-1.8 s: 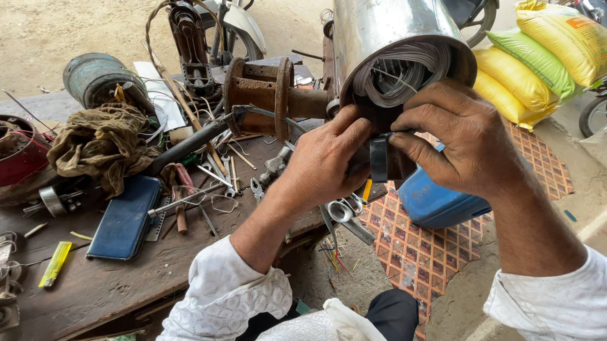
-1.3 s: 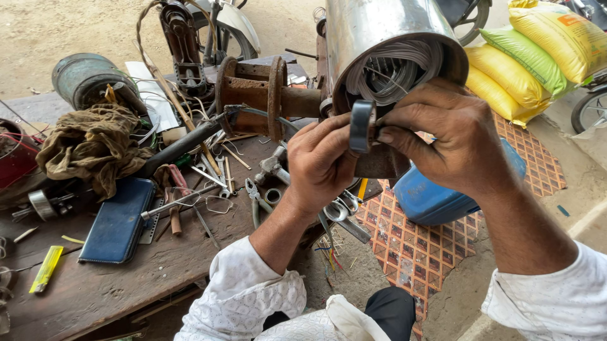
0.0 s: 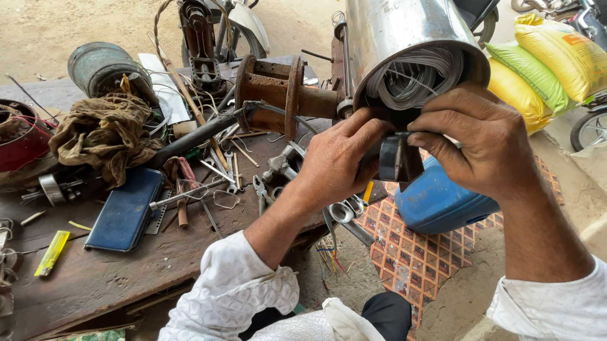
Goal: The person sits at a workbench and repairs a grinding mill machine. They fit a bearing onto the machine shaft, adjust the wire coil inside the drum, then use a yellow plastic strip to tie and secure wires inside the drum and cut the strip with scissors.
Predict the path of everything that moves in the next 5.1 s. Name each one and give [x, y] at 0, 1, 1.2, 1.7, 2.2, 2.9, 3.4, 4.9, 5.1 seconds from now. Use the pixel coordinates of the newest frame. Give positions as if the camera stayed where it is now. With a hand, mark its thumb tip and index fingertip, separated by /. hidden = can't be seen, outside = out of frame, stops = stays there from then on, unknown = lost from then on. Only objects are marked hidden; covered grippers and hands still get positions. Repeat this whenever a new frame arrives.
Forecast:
black electrical tape roll: [393, 158] [386, 160] [377, 165] [388, 109] [382, 164] [403, 116] [394, 140] [371, 192] hidden
black-taped lead wire: [406, 135] [399, 139] [396, 142] [394, 137] [394, 142] [399, 136] [415, 132] [402, 134] [397, 133]
left hand: [374, 164]/[389, 124] [364, 171]/[392, 129] [366, 175]/[385, 134] [376, 131]/[363, 100] [371, 178]/[389, 131] [385, 127]/[380, 114] [376, 145]/[386, 106] [379, 143]/[375, 130] [377, 143]/[376, 129]
right hand: [409, 140]/[417, 123] [402, 146]/[410, 127] [400, 152]/[408, 134] [399, 148]/[409, 129] [398, 150]/[409, 132] [409, 138]/[408, 122] [395, 141]/[407, 112] [375, 181]/[378, 184] [356, 159]/[359, 154]

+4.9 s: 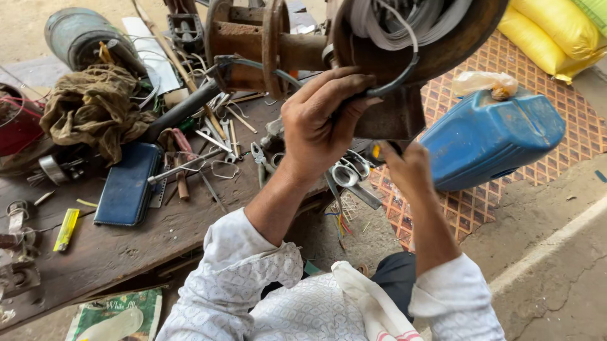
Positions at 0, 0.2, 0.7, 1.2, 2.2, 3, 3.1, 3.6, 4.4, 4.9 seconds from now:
steel drum housing with wire coil: [417, 28] [417, 28] [417, 28] [417, 28] outside outside outside outside outside outside
black-taped lead wire: [396, 81] [390, 81] [404, 75] [413, 58] outside outside outside hidden hidden hidden
left hand: [369, 95]/[363, 79] [367, 96]/[364, 78] [368, 89]/[359, 58] [378, 77]/[380, 57] [374, 6]/outside [351, 22]/outside [350, 23]/outside [357, 27]/outside [349, 24]/outside [345, 29]/outside
right hand: [380, 141]/[384, 143] [357, 117]/[360, 111] [488, 235]/[519, 225] [505, 339]/outside outside outside outside outside outside outside

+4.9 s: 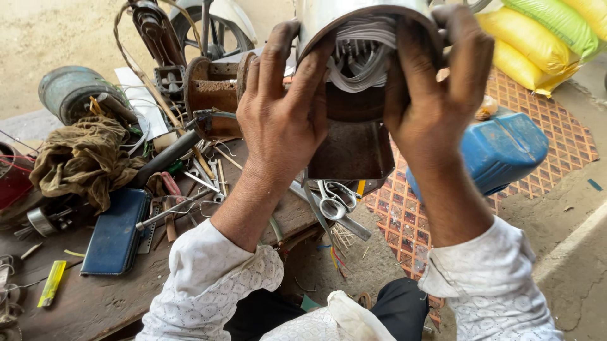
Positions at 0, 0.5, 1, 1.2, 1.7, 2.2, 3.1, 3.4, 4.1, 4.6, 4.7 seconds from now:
left hand: [310, 85]/[321, 44] [318, 89]/[305, 54] [306, 112]/[302, 87] [320, 115]/[308, 63] [330, 98]/[316, 48] [315, 87]/[305, 78] [322, 89]/[310, 59] [330, 89]/[313, 47] [324, 76]/[314, 51] [315, 70]/[320, 55] [308, 74]/[320, 52]
right hand: [393, 57]/[403, 16] [400, 109]/[431, 81] [373, 153]/[393, 141] [378, 139]/[394, 119] [400, 64]/[415, 20] [398, 48]/[410, 35] [401, 44]/[399, 30] [403, 43]/[398, 28] [402, 48]/[402, 14] stops

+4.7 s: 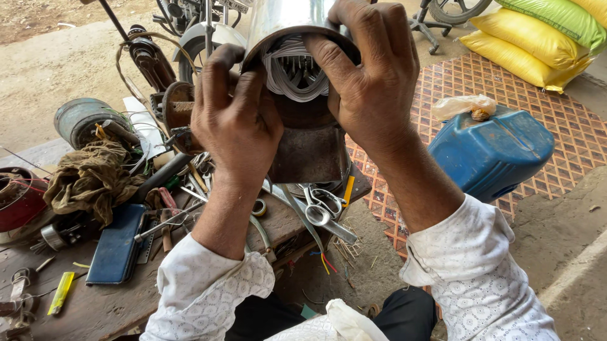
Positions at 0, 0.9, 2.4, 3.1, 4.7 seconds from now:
steel drum housing with wire coil: [299, 55] [301, 56] [307, 70] [300, 82] [299, 101]
left hand: [254, 89]/[260, 69] [290, 126]/[265, 88] [272, 167]/[286, 134] [272, 161]/[291, 149] [263, 165]/[270, 169]
right hand: [322, 56]/[310, 32] [304, 64]/[313, 35] [329, 84]/[357, 71] [329, 84]/[354, 77] unknown

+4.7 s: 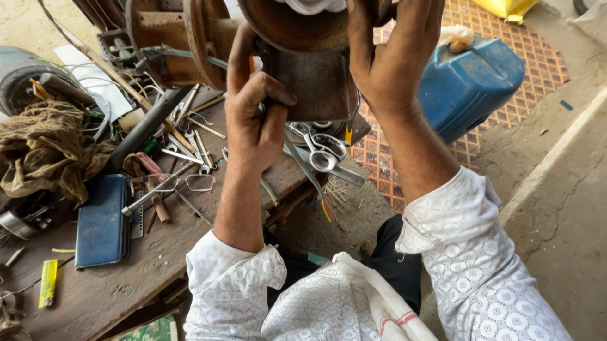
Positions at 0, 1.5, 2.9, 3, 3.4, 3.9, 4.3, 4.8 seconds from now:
steel drum housing with wire coil: [308, 19] outside outside outside [327, 16] stops
left hand: [273, 104]/[285, 107] [283, 104]/[297, 97] [270, 20]/outside [265, 20]/outside [236, 70]/[214, 46] [311, 259]/[310, 246] [296, 182]/[292, 184] [321, 173]/[315, 178]

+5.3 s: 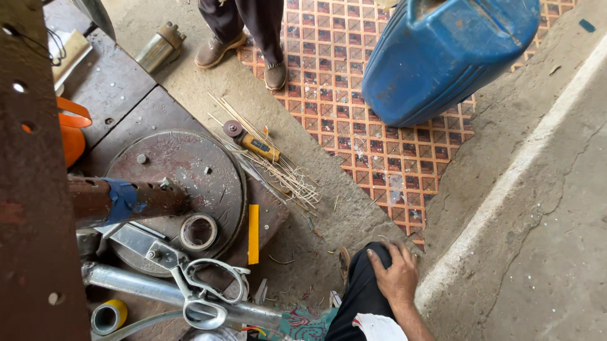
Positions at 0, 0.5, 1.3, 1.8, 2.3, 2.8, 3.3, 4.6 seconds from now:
left hand: [269, 225]/[264, 230] [274, 257]/[269, 259] outside outside outside outside outside outside
right hand: [370, 252]/[384, 243] [369, 253]/[385, 245] outside [340, 319]/[339, 314] [368, 292]/[371, 289] [375, 273]/[378, 270] [429, 295]/[434, 287] outside

